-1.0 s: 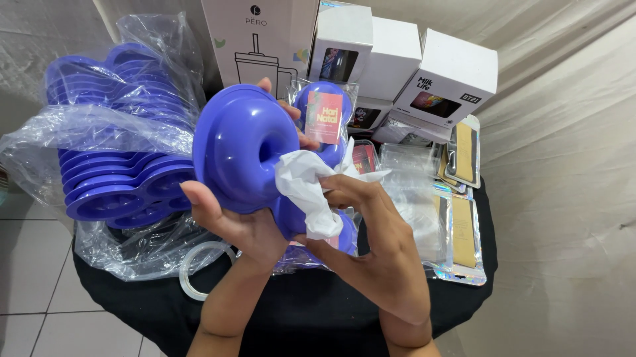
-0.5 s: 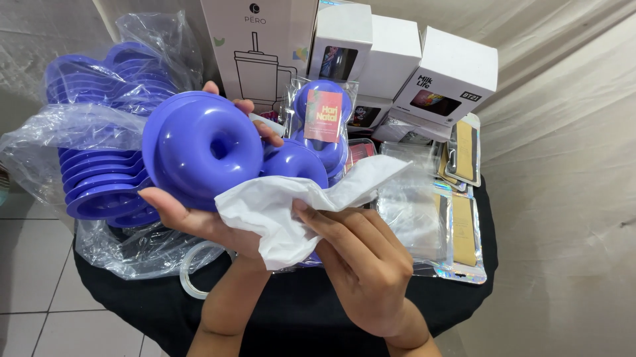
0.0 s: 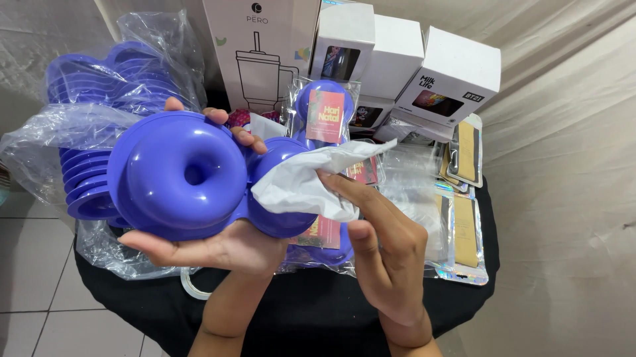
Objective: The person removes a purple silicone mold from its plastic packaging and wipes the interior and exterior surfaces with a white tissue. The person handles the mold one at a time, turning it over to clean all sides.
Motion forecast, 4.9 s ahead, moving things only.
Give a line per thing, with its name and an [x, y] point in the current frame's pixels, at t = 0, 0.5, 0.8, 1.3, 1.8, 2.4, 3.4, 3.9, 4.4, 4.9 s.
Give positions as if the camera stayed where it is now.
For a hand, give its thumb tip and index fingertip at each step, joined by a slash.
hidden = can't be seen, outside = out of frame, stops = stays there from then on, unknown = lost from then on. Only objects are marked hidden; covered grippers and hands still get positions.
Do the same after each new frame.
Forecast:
purple silicone donut mold: [204, 179] [274, 162] [278, 165] [289, 164] [303, 169] [276, 163] [277, 171] [307, 161] [325, 160] [313, 155]
white tissue: [310, 180] [323, 173] [325, 178] [331, 193] [358, 184] [362, 176] [387, 209] [346, 161] [353, 172] [355, 176]
left hand: [120, 232]/[175, 107] [206, 185]/[278, 136] [212, 185]/[276, 139] [228, 181]/[269, 145] [231, 158]/[287, 137] [193, 168]/[280, 93] [207, 209]/[263, 99] [258, 184]/[298, 147] [290, 182]/[321, 107] [266, 169]/[329, 152]
right hand: [354, 228]/[326, 181] [322, 202]/[320, 180] [311, 216]/[313, 192] [311, 240]/[329, 186] [370, 209]/[365, 204] [372, 203]/[363, 178] [400, 239]/[388, 220] [341, 204]/[328, 177] [340, 212]/[340, 191] [326, 238]/[328, 230]

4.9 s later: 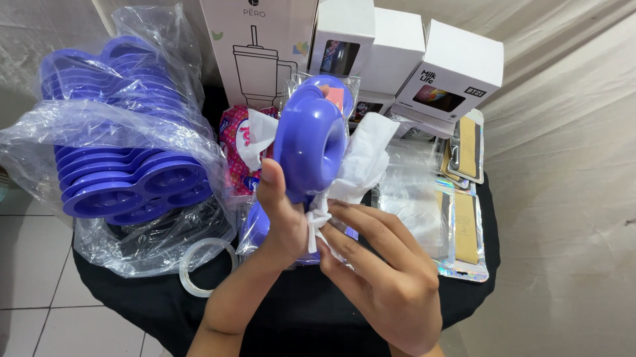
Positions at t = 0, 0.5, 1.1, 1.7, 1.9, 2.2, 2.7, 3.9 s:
purple silicone donut mold: [311, 152] [312, 159] [342, 157] [323, 162] [307, 159] [307, 158] [313, 164] [312, 158]
white tissue: [353, 174] [380, 226] [378, 169] [390, 160] [367, 163] [369, 176] [432, 232] [367, 204]
left hand: [262, 166]/[327, 149] [258, 157]/[304, 136] [317, 167]/[372, 129] [284, 172]/[334, 108] [264, 176]/[313, 105] [260, 175]/[323, 104] [263, 158]/[313, 110] [270, 168]/[325, 102]
right hand: [323, 237]/[325, 229] [398, 247]/[389, 245] [377, 209]/[384, 170] [336, 208]/[378, 184] [326, 210]/[371, 182] [338, 210]/[350, 192] [386, 233]/[403, 230] [363, 213]/[398, 147]

